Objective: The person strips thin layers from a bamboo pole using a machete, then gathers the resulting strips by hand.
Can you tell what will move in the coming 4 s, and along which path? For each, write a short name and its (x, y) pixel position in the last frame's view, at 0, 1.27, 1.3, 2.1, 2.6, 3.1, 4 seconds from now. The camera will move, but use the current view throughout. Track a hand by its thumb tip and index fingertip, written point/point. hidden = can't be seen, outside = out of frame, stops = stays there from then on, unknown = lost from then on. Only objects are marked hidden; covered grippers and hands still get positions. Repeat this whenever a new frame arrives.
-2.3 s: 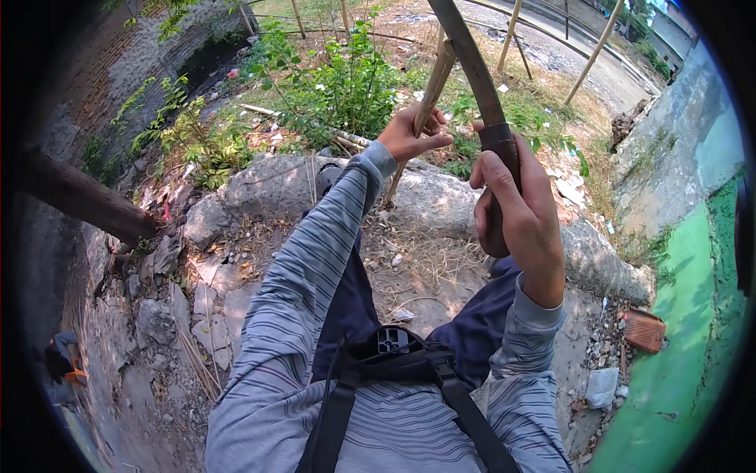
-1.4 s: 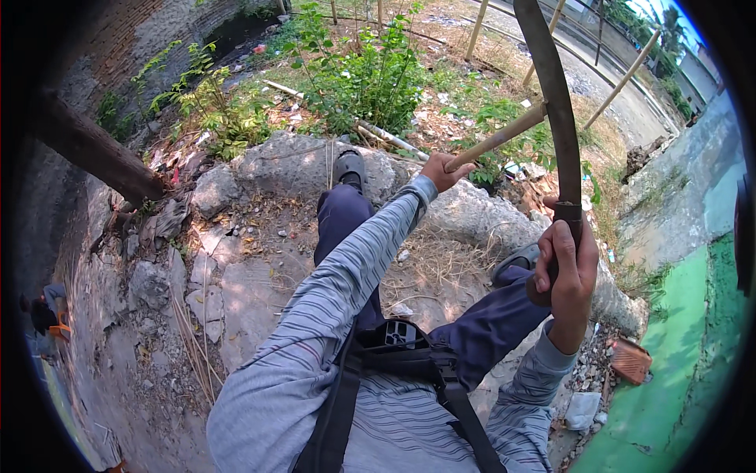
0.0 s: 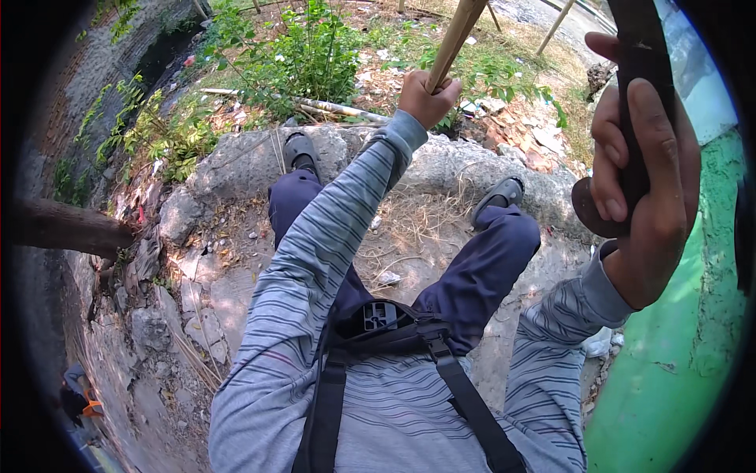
machete: (644, 59) (511, 70) (516, 73) (502, 69) (599, 53) (671, 35) (567, 50)
bamboo pole: (444, 61) (408, 61) (414, 63) (406, 69) (478, 68) (454, 57) (447, 76)
left hand: (459, 84)/(445, 102) (439, 110)/(417, 118) (439, 110)/(417, 118) (435, 119)/(429, 94) (375, 170)/(357, 135) (365, 167)/(340, 135) (368, 167)/(344, 139)
right hand: (638, 84)/(585, 49) (522, 167)/(523, 141) (513, 171)/(518, 144) (499, 154)/(505, 122) (600, 88)/(579, 70) (689, 79)/(647, 44) (579, 86)/(562, 89)

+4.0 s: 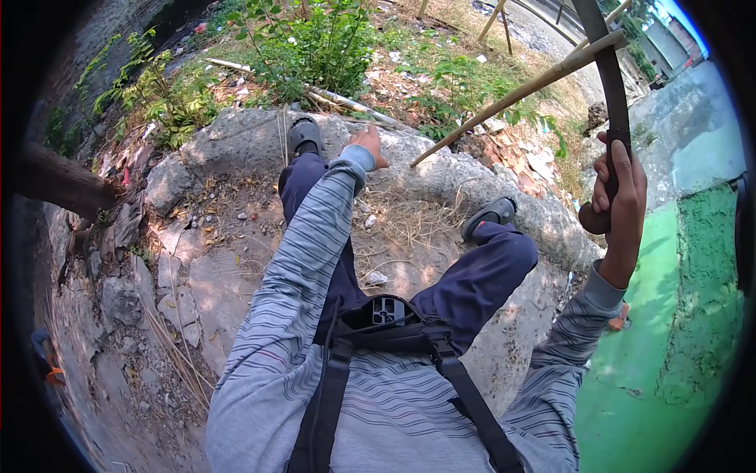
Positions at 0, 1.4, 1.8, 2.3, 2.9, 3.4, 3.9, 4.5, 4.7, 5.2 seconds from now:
machete: (617, 109) (623, 94) (621, 112) (622, 115) (632, 139) (637, 149) (637, 145) (635, 153) (640, 160) (640, 164)
bamboo pole: (510, 99) (533, 112) (528, 117) (536, 117) (537, 135) (532, 140) (530, 138) (535, 140) (538, 145) (545, 150)
thin bamboo strip: (285, 140) (285, 140) (285, 140) (285, 140) (285, 140) (285, 140) (294, 172) (286, 166) (290, 167) (286, 147)
left hand: (387, 164)/(367, 131) (391, 190)/(387, 184) (414, 206)/(416, 201) (411, 211)/(409, 200) (314, 252)/(296, 249) (317, 260)/(301, 261) (319, 266)/(304, 268) (278, 243)/(271, 247) (284, 244)/(280, 243) (281, 185)/(274, 179)
right hand: (621, 141)/(602, 137) (606, 139)/(595, 133) (597, 147)/(588, 135) (588, 150)/(583, 138) (600, 173)/(594, 158) (604, 182)/(598, 167) (605, 178)/(600, 164) (602, 185)/(596, 169) (606, 191)/(601, 176) (602, 197)/(598, 181)

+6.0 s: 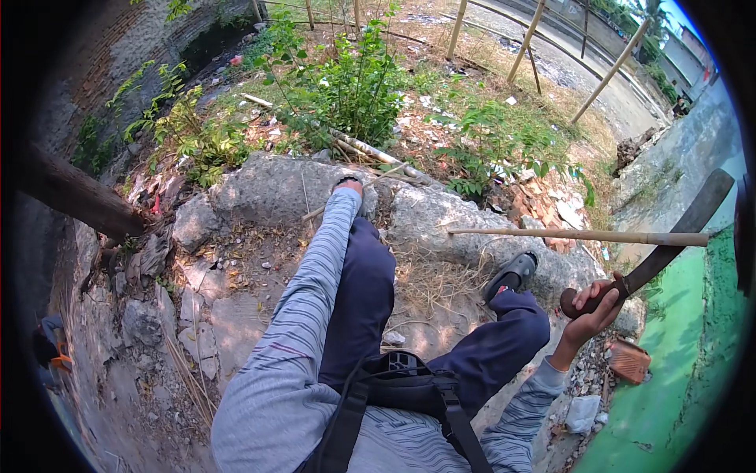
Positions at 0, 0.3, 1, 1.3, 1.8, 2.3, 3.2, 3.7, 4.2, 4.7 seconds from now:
machete: (664, 254) (665, 257) (651, 187) (679, 200) (640, 182) (668, 194) (645, 205) (634, 205) (694, 227) (654, 222)
bamboo pole: (573, 234) (571, 237) (551, 200) (567, 194) (543, 198) (567, 186) (559, 224) (558, 198) (588, 186) (558, 223)
thin bamboo strip: (357, 189) (357, 188) (253, 258) (271, 254) stops
left hand: (357, 189)/(354, 190) (355, 193)/(354, 189) (274, 329)/(275, 327) (300, 332)/(280, 329) (301, 231)/(302, 209) (412, 255)/(409, 244) (427, 261)/(420, 248) stops
right hand: (619, 293)/(617, 271) (622, 293)/(619, 272) (615, 246)/(610, 224) (646, 256)/(639, 228) (610, 242)/(603, 221) (625, 251)/(620, 226) (605, 263)/(605, 245) (604, 249)/(601, 233) (658, 273)/(653, 246) (626, 273)/(620, 257)

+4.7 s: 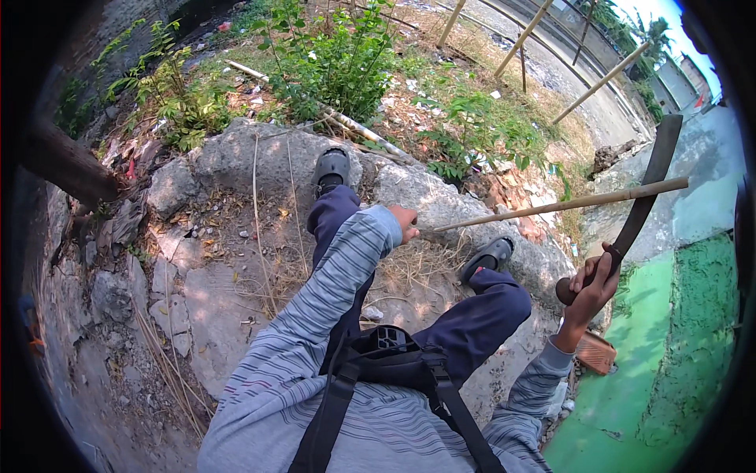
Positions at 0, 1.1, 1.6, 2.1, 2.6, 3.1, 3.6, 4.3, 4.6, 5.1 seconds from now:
machete: (638, 215) (716, 231) (660, 205) (622, 194) (617, 191) (698, 195) (706, 184) (616, 183) (566, 169) (547, 177)
bamboo pole: (553, 207) (610, 165) (574, 179) (556, 177) (555, 171) (597, 153) (598, 136) (574, 155) (539, 147) (528, 157)
right hand: (611, 256)/(605, 243) (689, 269)/(683, 245) (639, 250)/(631, 236) (604, 227)/(596, 224) (603, 226)/(595, 226) (684, 239)/(671, 224) (692, 228)/(678, 211) (606, 215)/(598, 218) (559, 191)/(555, 203) (537, 208)/(534, 217)

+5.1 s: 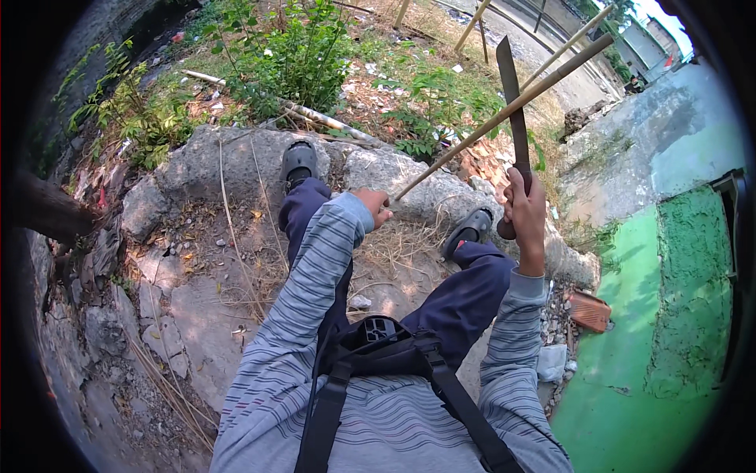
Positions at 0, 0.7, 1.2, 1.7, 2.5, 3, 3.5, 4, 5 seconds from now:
machete: (520, 136) (500, 140) (524, 121) (543, 127) (499, 145) (466, 153) (453, 150) (517, 127) (490, 148)
bamboo pole: (499, 118) (495, 111) (515, 89) (523, 93) (504, 102) (501, 110) (473, 100) (518, 91) (510, 105)
left hand: (390, 216)/(382, 206) (388, 213)/(381, 202) (388, 212)/(381, 201) (384, 212)/(377, 202) (393, 167)/(386, 156) (392, 160)/(384, 148) (385, 157)/(377, 145) (379, 157)/(373, 148) (376, 158)/(369, 149)
right hand: (513, 168)/(512, 179) (496, 167)/(493, 176) (511, 151)/(508, 159) (530, 155)/(524, 167) (493, 164)/(491, 176) (462, 170)/(461, 183) (452, 171)/(454, 182) (504, 150)/(502, 159) (477, 169)/(476, 176)

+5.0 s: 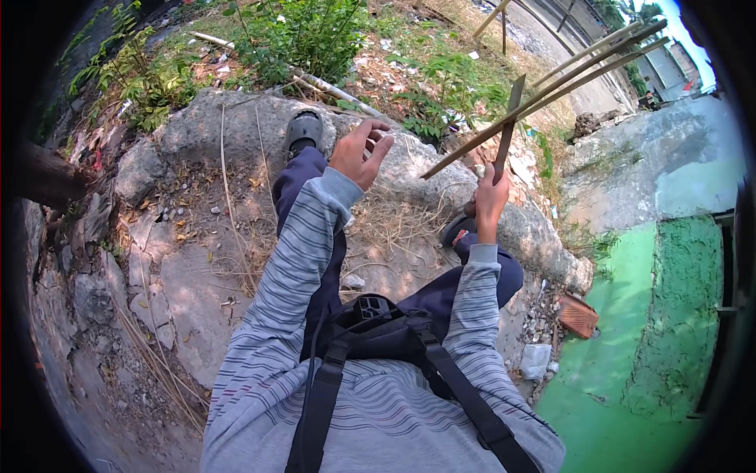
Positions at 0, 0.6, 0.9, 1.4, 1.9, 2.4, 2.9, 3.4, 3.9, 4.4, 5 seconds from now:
machete: (504, 144) (452, 180) (447, 162) (435, 212) (463, 176) (441, 168) (438, 175) (437, 181) (430, 195) (423, 214) (429, 189)
bamboo pole: (532, 104) (481, 258) (483, 263) (552, 118) (554, 123) (478, 281) (533, 229) (517, 107) (491, 112) (471, 113) (470, 93)
left hand: (389, 141)/(382, 131) (389, 138)/(381, 127) (446, 265)/(479, 218) (580, 151)/(574, 125) (450, 91)/(417, 59) (479, 283)/(527, 209) (547, 251)/(553, 241) (557, 140)/(546, 45) (567, 105)/(522, 12) (482, 116)/(446, 74) (502, 101)/(489, 64)
right hand: (489, 164)/(486, 171) (440, 195)/(446, 198) (437, 206)/(445, 201) (432, 210)/(438, 214) (454, 191)/(456, 198) (436, 204)/(439, 212) (438, 205)/(444, 202) (430, 199)/(433, 204) (423, 206)/(428, 212) (417, 225)/(422, 226) (423, 198)/(428, 200)

